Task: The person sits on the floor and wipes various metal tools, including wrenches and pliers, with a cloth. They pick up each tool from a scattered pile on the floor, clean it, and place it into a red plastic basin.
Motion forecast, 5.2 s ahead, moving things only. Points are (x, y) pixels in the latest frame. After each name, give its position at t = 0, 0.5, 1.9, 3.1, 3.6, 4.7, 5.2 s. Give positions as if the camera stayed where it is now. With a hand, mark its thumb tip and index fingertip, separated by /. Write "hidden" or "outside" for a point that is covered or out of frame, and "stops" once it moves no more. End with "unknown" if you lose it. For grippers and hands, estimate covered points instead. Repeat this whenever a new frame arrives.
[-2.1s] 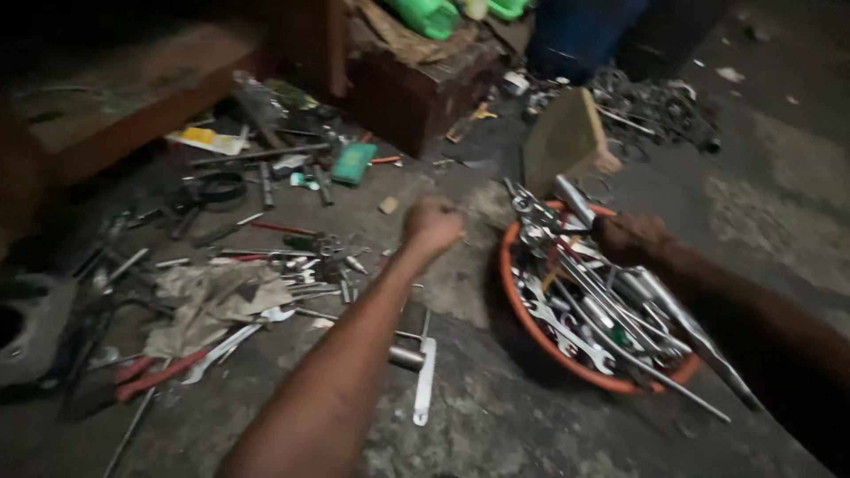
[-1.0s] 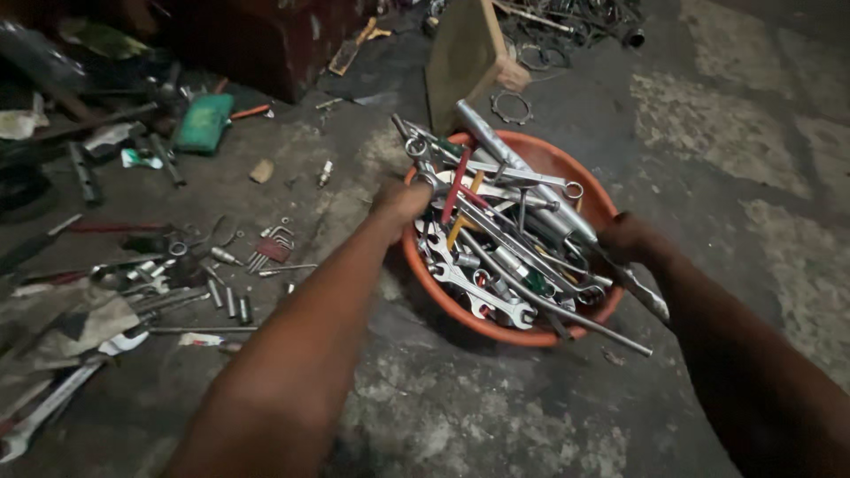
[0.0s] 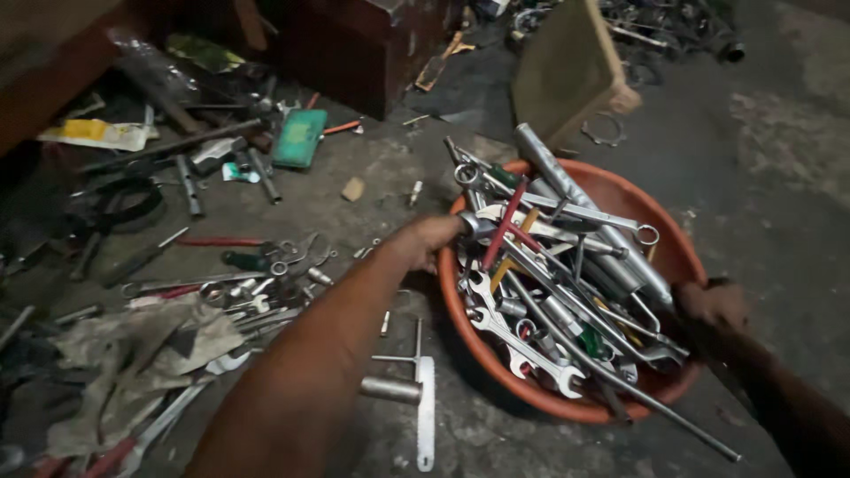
red plastic basin of tools: (571, 292) (471, 241) (391, 231) stops
long silver socket bar: (624, 250) (508, 189) (412, 235) stops
dirty beige cloth: (139, 358) (139, 358) (139, 358) (111, 277) (173, 294) (198, 316) (247, 335)
slim steel wrench: hidden hidden hidden hidden hidden (50, 277) (204, 280)
left hand: (466, 231)/(464, 238) (341, 196)/(347, 205) (180, 379)/(182, 348) outside/(15, 299) (140, 312)/(165, 304) (77, 311)/(129, 317) (160, 318)/(212, 338)
right hand: (555, 198)/(554, 180) (549, 187)/(561, 190) (281, 361)/(280, 340) (249, 218)/(266, 211) (166, 345)/(171, 329) (45, 365)/(169, 345) (202, 220)/(234, 242)

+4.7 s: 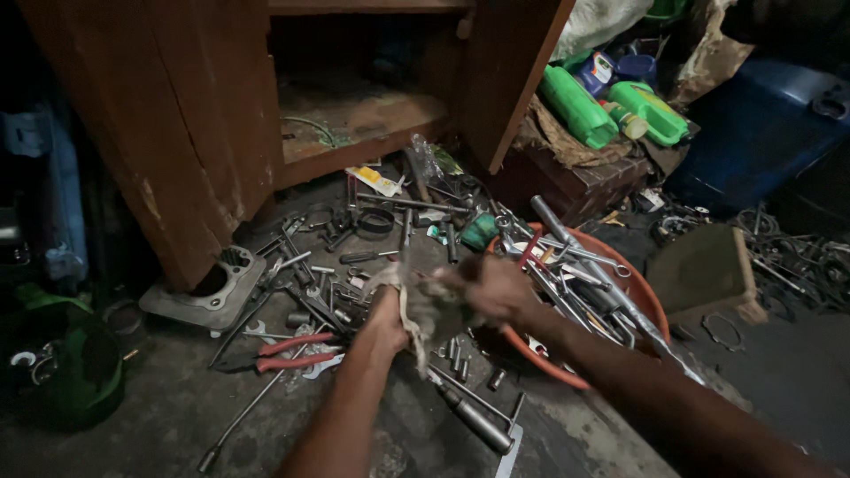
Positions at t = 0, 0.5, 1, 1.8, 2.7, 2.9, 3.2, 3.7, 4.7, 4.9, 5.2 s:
dirty beige cloth: (418, 308) (446, 332) (375, 287) (343, 311) (330, 336) (329, 338) (350, 316) (375, 296) (380, 324) (384, 312) (369, 318)
slim steel wrench: (405, 246) (464, 280) (543, 257) hidden hidden hidden hidden hidden hidden hidden hidden
shiny ring spanner: hidden hidden hidden hidden hidden hidden (376, 285) (408, 287) (456, 248) (444, 255) (434, 267)
left hand: (403, 267)/(421, 281) (447, 286)/(460, 311) (372, 254)/(415, 253) (364, 291)/(358, 279) (345, 342)/(338, 332) (349, 340)/(342, 334) (372, 299)/(370, 295) (394, 271)/(407, 269) (380, 287)/(393, 294) (387, 285)/(402, 292) (366, 290)/(382, 295)
right hand: (437, 273)/(456, 298) (474, 250)/(478, 270) (567, 243)/(564, 243) (459, 324)/(456, 319) (424, 315)/(430, 308) (438, 326)/(437, 320) (422, 326)/(414, 319) (406, 319)/(419, 290) (475, 209)/(467, 224) (456, 217)/(452, 231) (446, 233)/(447, 247)

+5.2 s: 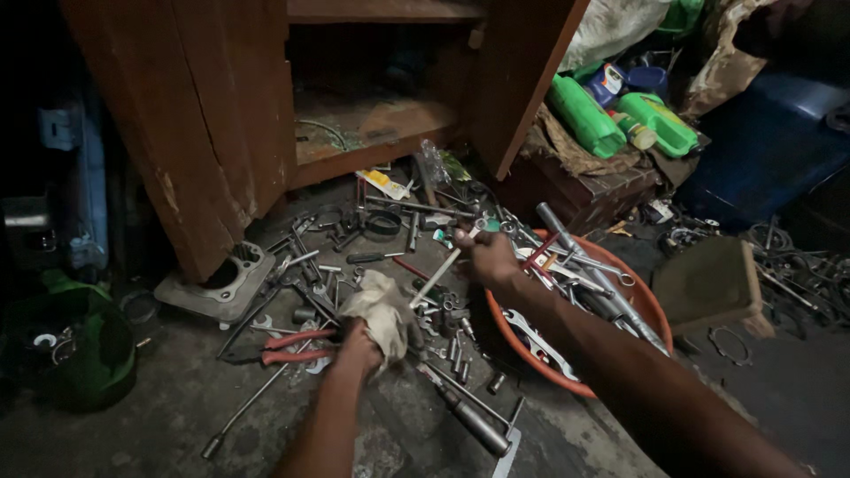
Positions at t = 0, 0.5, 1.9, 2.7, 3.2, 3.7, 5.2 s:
dirty beige cloth: (380, 315) (391, 316) (383, 303) (370, 313) (361, 317) (363, 312) (355, 298)
shiny ring spanner: (445, 267) (446, 266) (449, 300) (550, 315) hidden hidden hidden
left hand: (378, 288)/(393, 294) (389, 289)/(403, 298) (382, 269)/(397, 268) (355, 276)/(372, 272) (341, 291)/(361, 282) (348, 285)/(366, 280) (359, 265)/(373, 264)
right hand: (458, 234)/(458, 248) (454, 238)/(449, 249) (450, 316)/(446, 301) (533, 327)/(536, 324) (452, 325)/(461, 317) (449, 321)/(454, 316) (472, 323)/(463, 316)

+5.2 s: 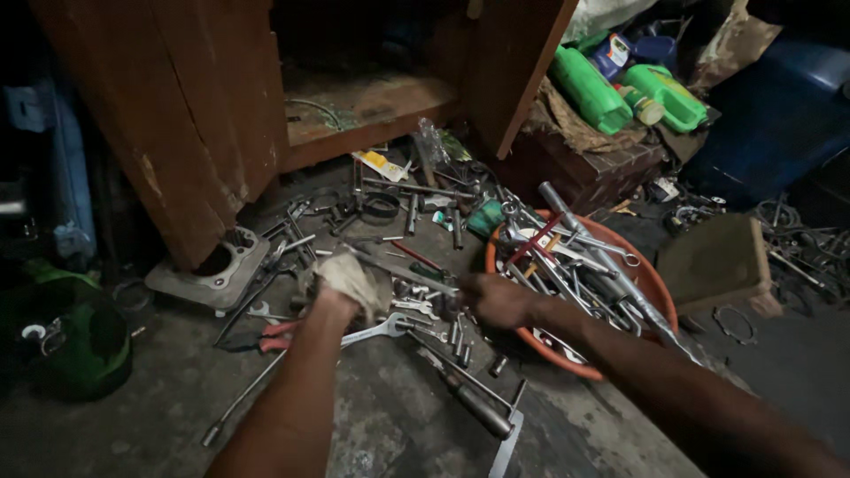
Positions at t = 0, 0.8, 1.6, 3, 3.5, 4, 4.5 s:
dirty beige cloth: (348, 281) (348, 302) (379, 316) (310, 273) (315, 238) (356, 254) (328, 272)
long steel ring spanner: (405, 272) (445, 281) (439, 258) (531, 248) (563, 309) hidden hidden
left hand: (351, 248)/(366, 247) (359, 288)/(375, 291) (357, 271)/(368, 269) (290, 277)/(300, 267) (317, 222)/(330, 212) (337, 223)/(352, 216) (289, 240)/(305, 235)
right hand: (468, 306)/(459, 298) (511, 266)/(502, 265) (489, 250)/(489, 243) (576, 266)/(567, 263) (588, 319)/(594, 319) (497, 310)/(498, 302) (434, 309)/(439, 302)

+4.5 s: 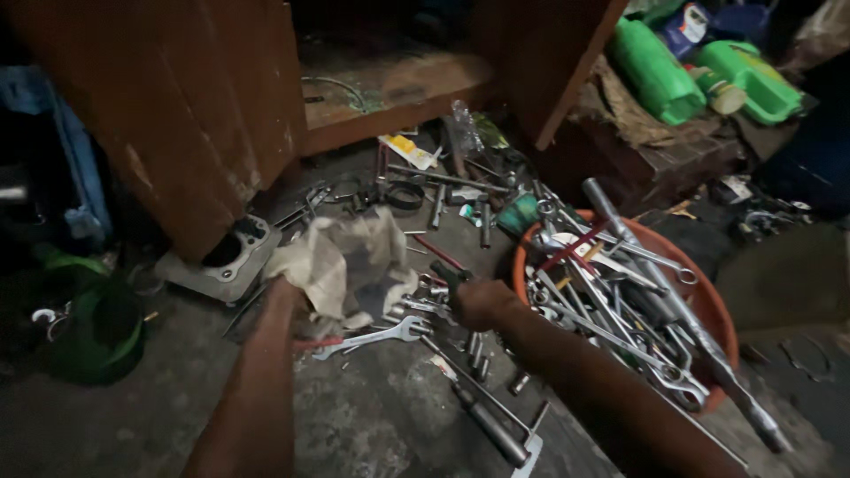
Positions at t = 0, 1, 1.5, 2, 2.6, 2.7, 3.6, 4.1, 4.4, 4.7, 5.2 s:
dirty beige cloth: (345, 268) (335, 284) (336, 312) (385, 310) (394, 308) (396, 310) (387, 287) (408, 286) (376, 303) (372, 301) (365, 300)
narrow chrome socket: hidden hidden (366, 282) (389, 280) (427, 275) (440, 274) (457, 292) (469, 285) (532, 326) (604, 373) hidden
left hand: (305, 232)/(322, 228) (312, 287)/(324, 284) (339, 289)/(351, 288) (399, 283)/(413, 282) (430, 276)/(439, 269) (430, 282)/(440, 273) (403, 254)/(419, 248) (437, 253)/(443, 255) (369, 262)/(383, 262) (369, 263)/(384, 263) (355, 262)/(372, 262)
right hand: (456, 314)/(462, 306) (403, 317)/(418, 312) (400, 278)/(404, 280) (436, 297)/(435, 295) (442, 298)/(437, 269) (450, 284)/(451, 269) (464, 281)/(464, 286) (486, 277)/(485, 287) (571, 296)/(577, 293) (620, 338)/(623, 337) (596, 378)/(603, 365)

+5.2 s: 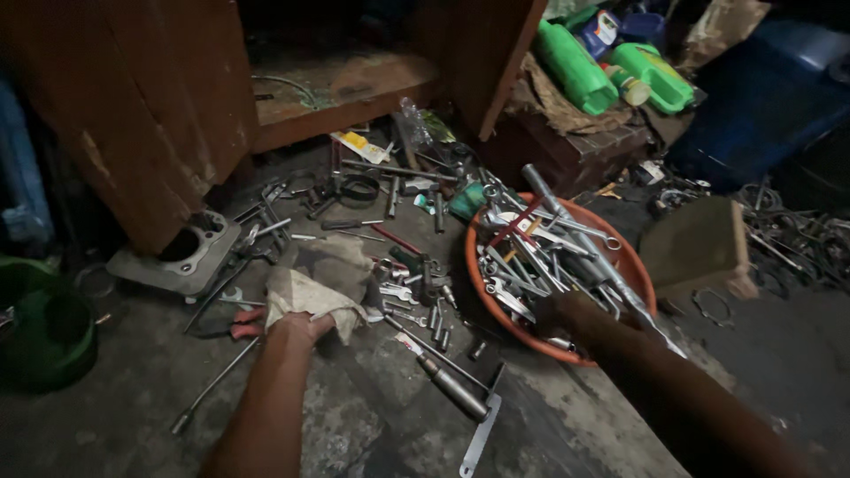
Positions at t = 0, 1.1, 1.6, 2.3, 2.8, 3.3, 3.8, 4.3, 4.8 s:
dirty beige cloth: (323, 283) (312, 272) (306, 283) (342, 279) (360, 294) (366, 295) (367, 296) (380, 301) (360, 307)
short wide steel socket: hidden hidden (400, 259) (389, 246) (381, 273) (399, 275) (404, 256) (400, 263) (395, 270)
left hand: (311, 247)/(327, 246) (287, 251)/(306, 247) (283, 248)/(302, 243) (329, 250)/(349, 247) (399, 306)/(398, 275) (400, 291)/(393, 262) (401, 295)/(397, 268) (399, 288)/(402, 268) (398, 311)/(395, 275)
right hand: (545, 342)/(551, 330) (389, 275)/(386, 260) (410, 273)/(415, 257) (384, 260)/(390, 238) (439, 269)/(440, 260) (393, 275)/(396, 259) (407, 235)/(430, 257) (403, 230)/(422, 252) (403, 275)/(392, 265)

